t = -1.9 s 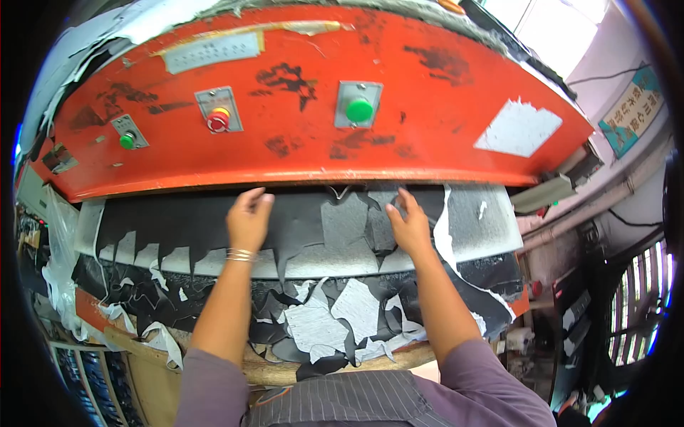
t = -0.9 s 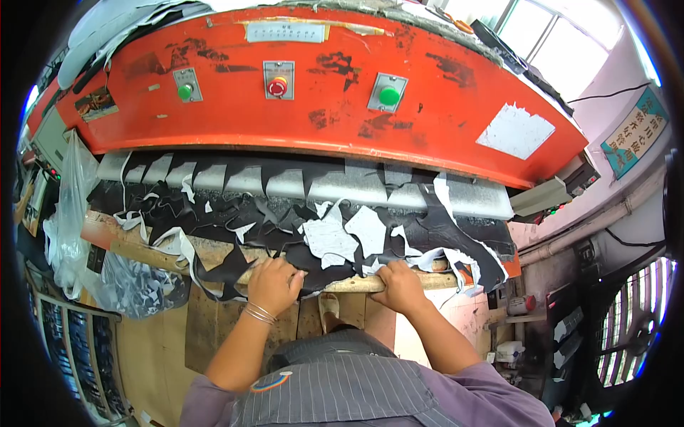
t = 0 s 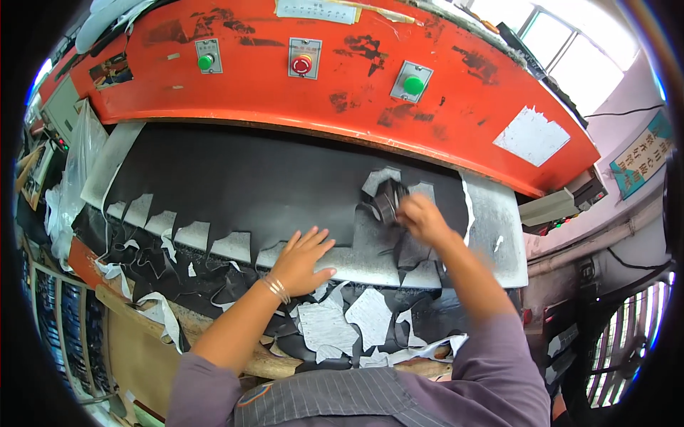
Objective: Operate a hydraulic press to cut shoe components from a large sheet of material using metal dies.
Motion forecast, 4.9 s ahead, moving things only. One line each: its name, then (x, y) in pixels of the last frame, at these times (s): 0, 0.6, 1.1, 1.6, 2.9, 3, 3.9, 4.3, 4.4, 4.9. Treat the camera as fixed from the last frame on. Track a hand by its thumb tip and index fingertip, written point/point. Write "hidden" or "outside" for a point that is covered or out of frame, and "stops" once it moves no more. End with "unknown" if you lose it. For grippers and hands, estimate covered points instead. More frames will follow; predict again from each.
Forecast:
metal cutting die: (388, 202) (374, 336) (379, 270) (313, 219) (328, 207) (329, 208) (332, 203) (328, 206) (328, 206) (324, 236)
cut black shoe piece: hidden (350, 315) (298, 335) stops
left hand: (336, 275)/(332, 239) (367, 336)/(364, 287) (292, 327)/(278, 302) (305, 270)/(280, 228) (310, 246)/(296, 203) (309, 245)/(296, 202) unknown
right hand: (396, 224)/(398, 218) (369, 336)/(368, 324) (371, 241)/(376, 229) (322, 194)/(336, 189) (343, 240)/(352, 220) (343, 240)/(353, 220) (348, 237)/(353, 213) (344, 239)/(351, 217) (345, 240)/(352, 217) (406, 215)/(435, 194)

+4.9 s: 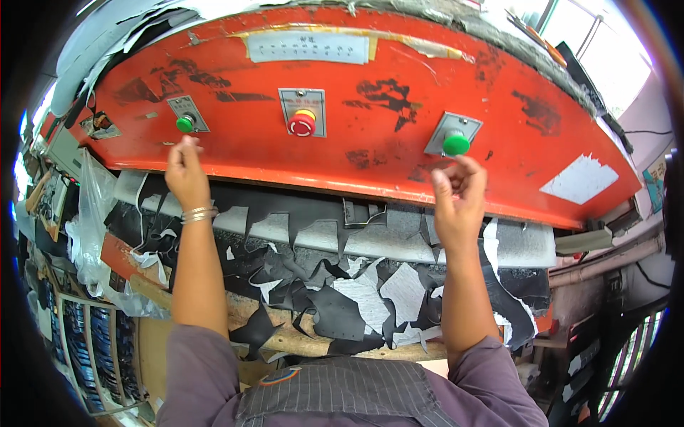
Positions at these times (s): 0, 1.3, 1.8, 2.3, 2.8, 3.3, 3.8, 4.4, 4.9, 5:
metal cutting die: (364, 211) (364, 211) (364, 196) (403, 224) (360, 158) (365, 152) (369, 150) (364, 162) hidden hidden
sliding press table with wooden handle: (321, 262) (300, 260) (315, 262) stops
cut black shoe piece: hidden hidden (342, 203) (333, 320) (326, 308) stops
left hand: (188, 142)/(196, 145) (295, 332)/(294, 328) (343, 224)/(338, 201) (339, 299)/(339, 291) (336, 196)/(325, 158) (350, 182)/(339, 154) (352, 177)/(342, 152) (287, 143)/(280, 136) (226, 190)/(218, 203) (258, 281)/(252, 282)
right hand: (431, 175)/(453, 159) (359, 302)/(378, 294) (356, 216)/(363, 215) (413, 236)/(407, 249) (381, 180)/(372, 170) (379, 179)/(394, 164) (379, 180)/(392, 164) (408, 162)/(425, 152) (410, 214)/(423, 217) (373, 303)/(390, 296)

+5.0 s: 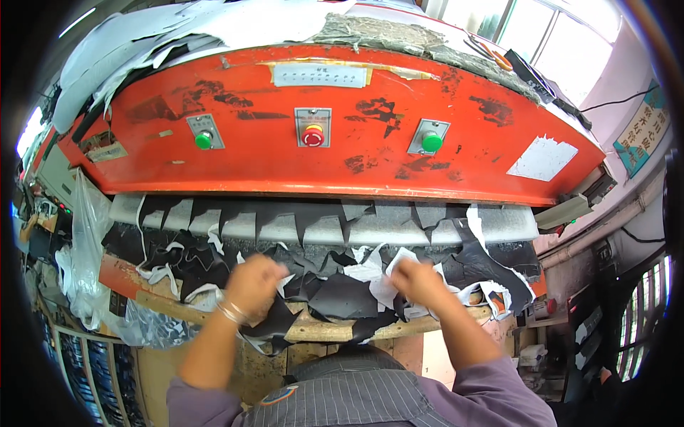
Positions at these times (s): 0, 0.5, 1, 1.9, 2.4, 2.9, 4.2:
metal cutting die: hidden hidden (361, 159) (395, 247) (319, 195) (312, 196) (324, 172)
sliding press table with wooden handle: (321, 256) (310, 258) (305, 248) stops
cut black shoe piece: hidden hidden hidden (385, 262) (307, 297) stops
left hand: (282, 269)/(275, 272) (316, 325)/(310, 324) (324, 262)/(323, 260) (385, 248)/(390, 233) (291, 264)/(280, 245) (313, 228)/(289, 194) (312, 215)/(297, 167)
right hand: (390, 278)/(403, 271) (388, 336)/(393, 318) (366, 179)/(363, 172) (394, 258)/(390, 248) (312, 164)/(315, 162) (317, 166)/(325, 164) (324, 204)/(345, 179)

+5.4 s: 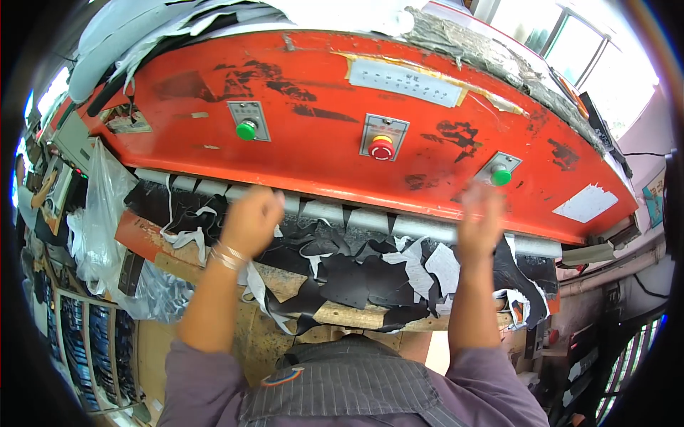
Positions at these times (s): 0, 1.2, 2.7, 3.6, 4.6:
metal cutting die: hidden (365, 169) (371, 137) (365, 145) hidden
sliding press table with wooden handle: (337, 248) (337, 248) (337, 248) (337, 248) (325, 236)
cut black shoe piece: hidden (364, 191) (332, 236) stops
left hand: (284, 204)/(272, 217) (356, 188)/(352, 181) (365, 162)/(348, 139) (321, 125)/(316, 123) (302, 298)/(295, 299)
right hand: (461, 207)/(473, 193) (366, 187)/(374, 190) (382, 161)/(398, 147) (462, 124)/(476, 120) (332, 324)/(333, 304)

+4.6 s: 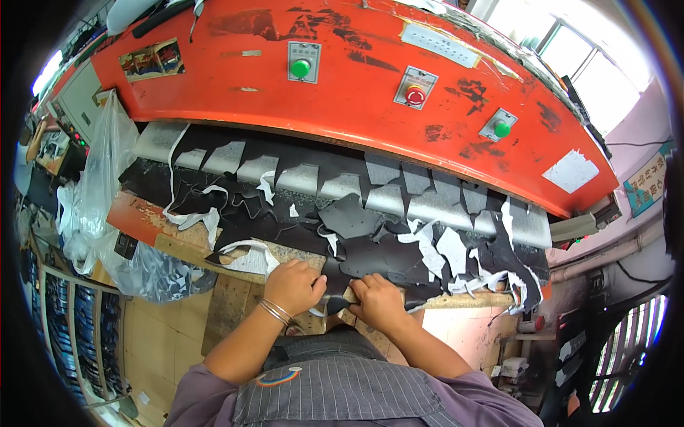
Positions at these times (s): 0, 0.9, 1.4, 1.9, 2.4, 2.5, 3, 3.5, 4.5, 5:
metal cutting die: hidden (400, 152) (433, 198) (350, 156) (337, 150) (340, 146) (341, 147) (337, 143) (341, 158) (341, 158)
cut black shoe piece: hidden (375, 149) (380, 156) (392, 261) stops
left hand: (324, 279)/(314, 282) (379, 210)/(366, 170) (379, 174)/(374, 166) (363, 216)/(357, 193) (322, 174)/(315, 153) (321, 171)/(316, 154) (319, 167)/(317, 156) (314, 163)/(310, 158) (317, 168)/(313, 158) (296, 60)/(284, 74)
right hand: (353, 307)/(354, 285) (400, 172)/(402, 162) (434, 194)/(439, 194) (363, 125)/(369, 127) (345, 147)/(362, 136) (345, 165)/(366, 138) (349, 165)/(354, 156) (349, 159)/(355, 151) (355, 161)/(368, 141) (547, 110)/(565, 120)

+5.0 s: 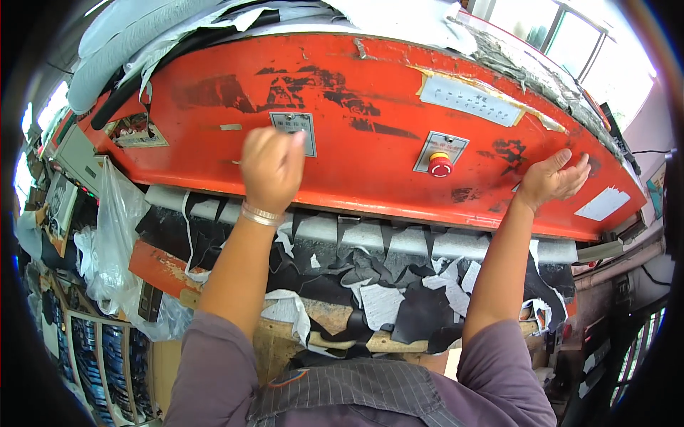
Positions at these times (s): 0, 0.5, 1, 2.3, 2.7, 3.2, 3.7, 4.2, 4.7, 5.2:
metal cutting die: (360, 204) (360, 204) (360, 204) (387, 197) (357, 168) (361, 157) (364, 154) (355, 161) hidden hidden
sliding press table with wooden handle: (347, 262) (348, 269) (340, 259) (341, 267) (341, 267) (341, 267) (341, 267) (341, 267) (341, 267) (333, 258)
cut shoe piece with white backing: hidden hidden hidden (349, 305) (327, 296) stops
left hand: (297, 135)/(287, 151) (313, 329)/(302, 331) (311, 329)/(304, 326) (335, 272)/(341, 261) (341, 197)/(328, 164) (351, 184)/(338, 157) (351, 183)/(341, 155) (330, 138)/(322, 133) (308, 264)/(290, 269) (298, 325)/(291, 326)
right hand: (568, 155)/(587, 159) (323, 355)/(334, 334) (326, 340)/(339, 322) (389, 220)/(398, 216) (374, 187)/(368, 171) (375, 181)/(390, 160) (377, 181)/(394, 158) (499, 135)/(512, 132) (416, 260)/(423, 243) (336, 350)/(340, 333)

